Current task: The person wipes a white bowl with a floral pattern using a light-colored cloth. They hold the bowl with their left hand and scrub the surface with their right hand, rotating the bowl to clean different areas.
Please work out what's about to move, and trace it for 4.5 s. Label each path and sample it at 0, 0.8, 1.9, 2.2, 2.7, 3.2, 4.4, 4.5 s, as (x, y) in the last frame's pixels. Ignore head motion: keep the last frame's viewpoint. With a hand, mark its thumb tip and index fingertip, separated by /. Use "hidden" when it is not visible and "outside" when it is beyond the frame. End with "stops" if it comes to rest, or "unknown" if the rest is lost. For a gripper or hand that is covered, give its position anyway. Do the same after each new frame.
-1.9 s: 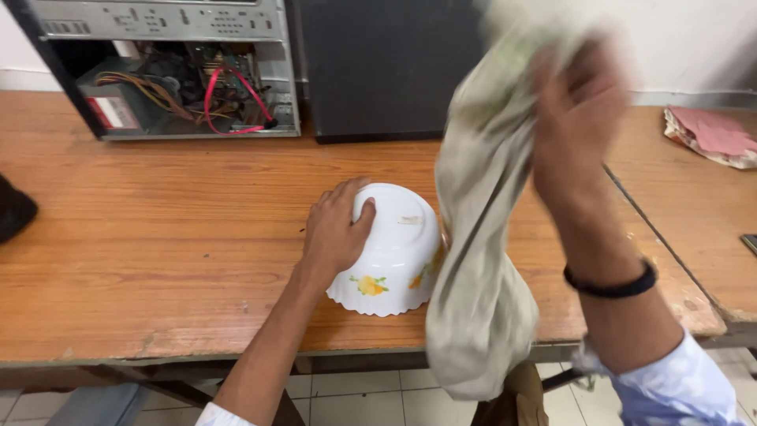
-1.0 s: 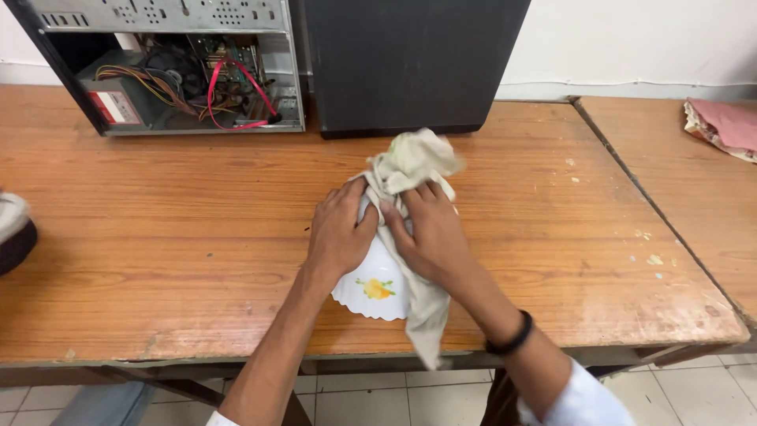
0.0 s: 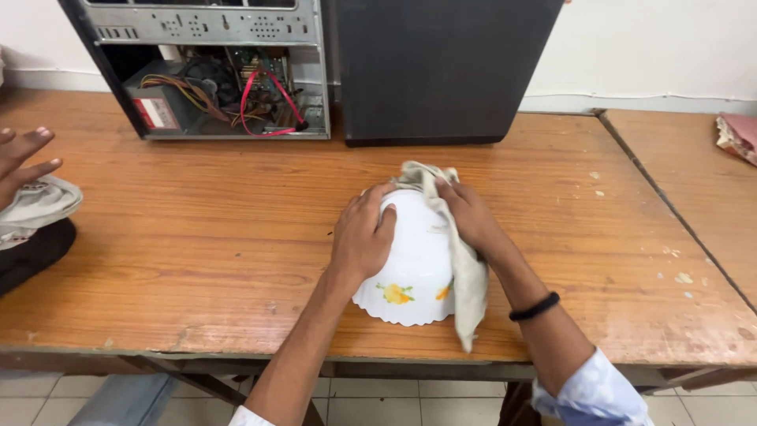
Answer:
light beige cloth: (455, 237) (447, 239) (467, 257) (469, 281) (480, 272) (475, 300) (480, 287) (486, 271)
left hand: (392, 207)/(392, 187) (390, 207)/(387, 185) (378, 205)/(376, 185) (389, 209)/(386, 200) (396, 211)/(390, 209) (403, 208)/(368, 192) (416, 212)/(387, 197) (420, 214)/(404, 195)
right hand: (437, 180)/(435, 195) (428, 179)/(444, 157) (460, 195)/(450, 191) (457, 244)/(477, 207) (478, 214)/(463, 203) (477, 258)/(488, 229) (468, 249)/(480, 216) (463, 243)/(475, 208)

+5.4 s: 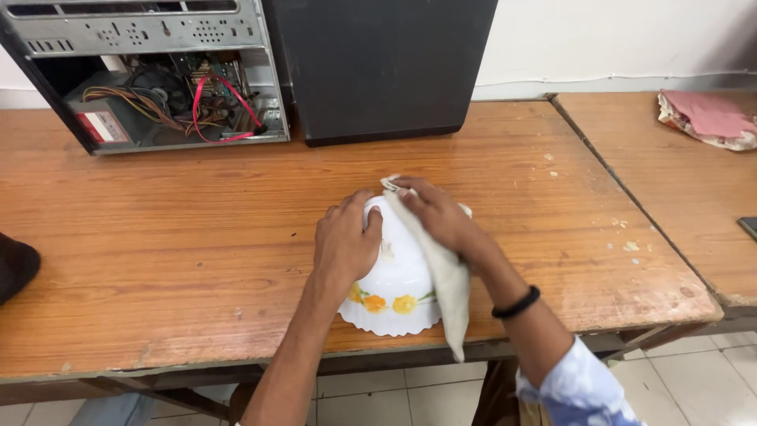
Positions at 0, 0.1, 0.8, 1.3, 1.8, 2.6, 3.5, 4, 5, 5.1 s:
white floral bowl: (395, 266) (396, 265) (392, 256) (389, 258) (386, 257) (379, 261) (380, 269) (378, 259) (387, 263) (384, 266)
light beige cloth: (441, 252) (451, 243) (446, 273) (448, 262) (430, 249) (433, 294) (432, 263) (473, 292) (454, 288) (449, 298)
left hand: (374, 209)/(369, 196) (374, 206)/(369, 193) (387, 199)/(373, 184) (381, 199)/(378, 187) (378, 200)/(377, 188) (391, 216)/(361, 194) (381, 220)/(380, 194) (371, 208)/(334, 197) (369, 199)/(378, 190) (369, 200)/(379, 193)
right hand: (400, 193)/(392, 177) (418, 191)/(406, 191) (470, 214)/(455, 194) (437, 198)/(420, 198) (415, 186)/(427, 162) (430, 251)/(450, 223) (410, 210)/(408, 182) (445, 246)/(442, 223) (448, 226)/(446, 207) (445, 241)/(449, 211)

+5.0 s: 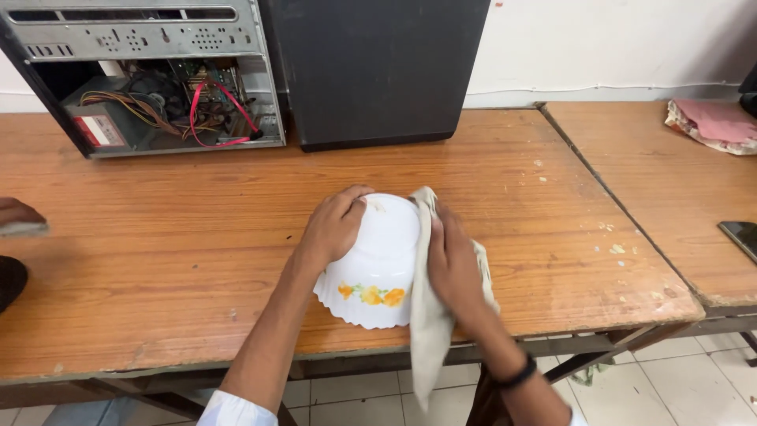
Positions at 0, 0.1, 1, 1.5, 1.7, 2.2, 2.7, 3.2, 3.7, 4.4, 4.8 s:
light beige cloth: (440, 284) (435, 293) (444, 297) (424, 261) (448, 271) (425, 285) (427, 249) (407, 228) (437, 267) (416, 230) (458, 258)
left hand: (360, 199)/(369, 191) (360, 199)/(370, 194) (352, 198)/(365, 192) (351, 200)/(361, 191) (354, 193)/(363, 191) (367, 214)/(344, 196) (358, 211)/(356, 186) (341, 198)/(336, 187) (340, 193)/(333, 187) (341, 193)/(327, 182) (341, 199)/(340, 195)
right hand: (435, 224)/(433, 206) (431, 239)/(435, 210) (444, 235)/(438, 219) (391, 202)/(394, 183) (429, 209)/(413, 206) (430, 236)/(425, 212) (400, 188)/(391, 188) (354, 211)/(349, 181) (414, 202)/(412, 187) (364, 178)/(370, 170) (428, 199)/(425, 193)

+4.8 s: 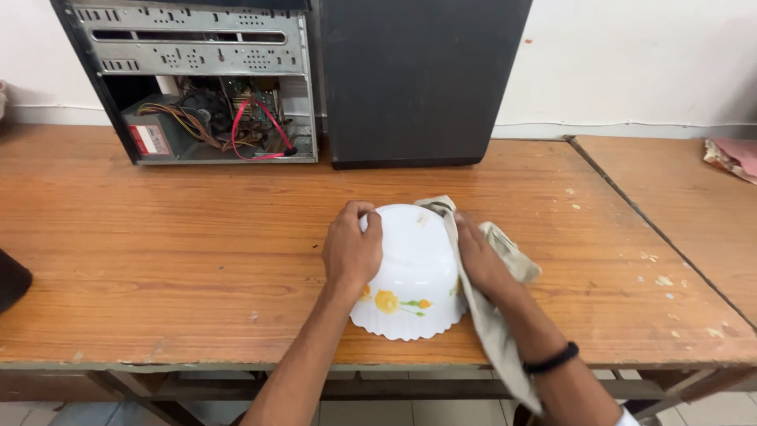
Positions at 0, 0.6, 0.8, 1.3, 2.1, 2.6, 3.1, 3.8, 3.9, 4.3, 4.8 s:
white floral bowl: (407, 272) (401, 275) (406, 273) (401, 268) (378, 266) (379, 270) (376, 270) (376, 271) (379, 269) (379, 271) (380, 264)
light beige cloth: (485, 280) (466, 281) (468, 263) (471, 260) (439, 248) (425, 226) (443, 249) (437, 246) (447, 249) (443, 247) (446, 256)
left hand: (372, 214)/(370, 211) (386, 215)/(380, 215) (386, 213)/(381, 214) (395, 222)/(359, 210) (370, 207)/(377, 200) (346, 195)/(358, 202) (302, 195)/(322, 205) (304, 201)/(319, 203) (304, 202)/(319, 203) (305, 202)/(320, 203) (374, 224)/(339, 203)
right hand: (457, 219)/(452, 215) (424, 218)/(435, 190) (433, 206)/(424, 205) (443, 205)/(426, 199) (404, 202)/(396, 177) (410, 205)/(390, 181) (418, 199)/(400, 192) (410, 207)/(391, 192) (419, 202)/(408, 192) (415, 204)/(403, 185) (420, 193)/(404, 189)

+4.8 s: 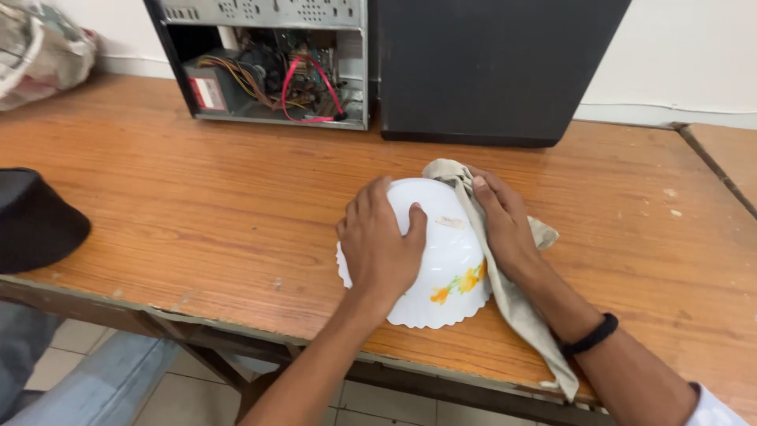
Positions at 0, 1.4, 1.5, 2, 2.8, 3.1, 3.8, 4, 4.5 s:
light beige cloth: (496, 254) (448, 212) (472, 229) (497, 252) (478, 219) (476, 214) (454, 192) (481, 217) (447, 199)
left hand: (414, 207)/(379, 177) (404, 192)/(391, 152) (403, 197)/(387, 158) (428, 197)/(386, 181) (428, 189)/(405, 174) (429, 192)/(429, 169) (427, 193)/(417, 160) (419, 184)/(417, 161) (343, 182)/(362, 186)
right hand: (474, 177)/(457, 170) (438, 203)/(421, 186) (448, 188)/(433, 174) (468, 183)/(453, 178) (456, 188)/(447, 170) (463, 183)/(453, 173) (454, 188)/(439, 170) (467, 181)/(453, 178) (447, 188)/(437, 182)

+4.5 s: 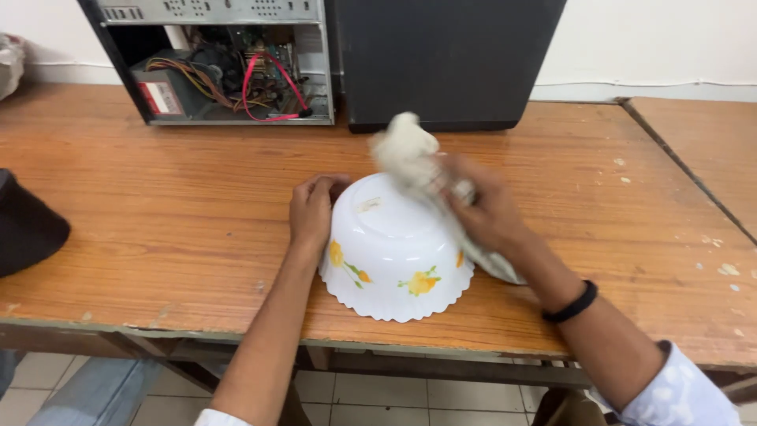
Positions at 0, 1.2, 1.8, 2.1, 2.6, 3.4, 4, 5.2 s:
white floral bowl: (395, 246) (389, 238) (396, 248) (399, 233) (406, 239) (417, 233) (413, 243) (415, 243)
light beige cloth: (433, 183) (447, 227) (460, 236) (438, 225) (483, 254) (453, 251) (477, 256) (423, 170)
left hand: (327, 175)/(345, 178) (337, 206)/(341, 190) (406, 248)/(384, 199) (417, 261)/(372, 199) (435, 279)/(379, 196) (403, 243)/(363, 199) (443, 280)/(380, 200) (434, 280)/(381, 200)
right hand: (432, 173)/(422, 168) (388, 221)/(387, 187) (411, 219)/(412, 187) (398, 224)/(387, 186) (435, 228)/(433, 192) (381, 235)/(388, 200) (423, 187)/(433, 164) (402, 141)/(403, 150)

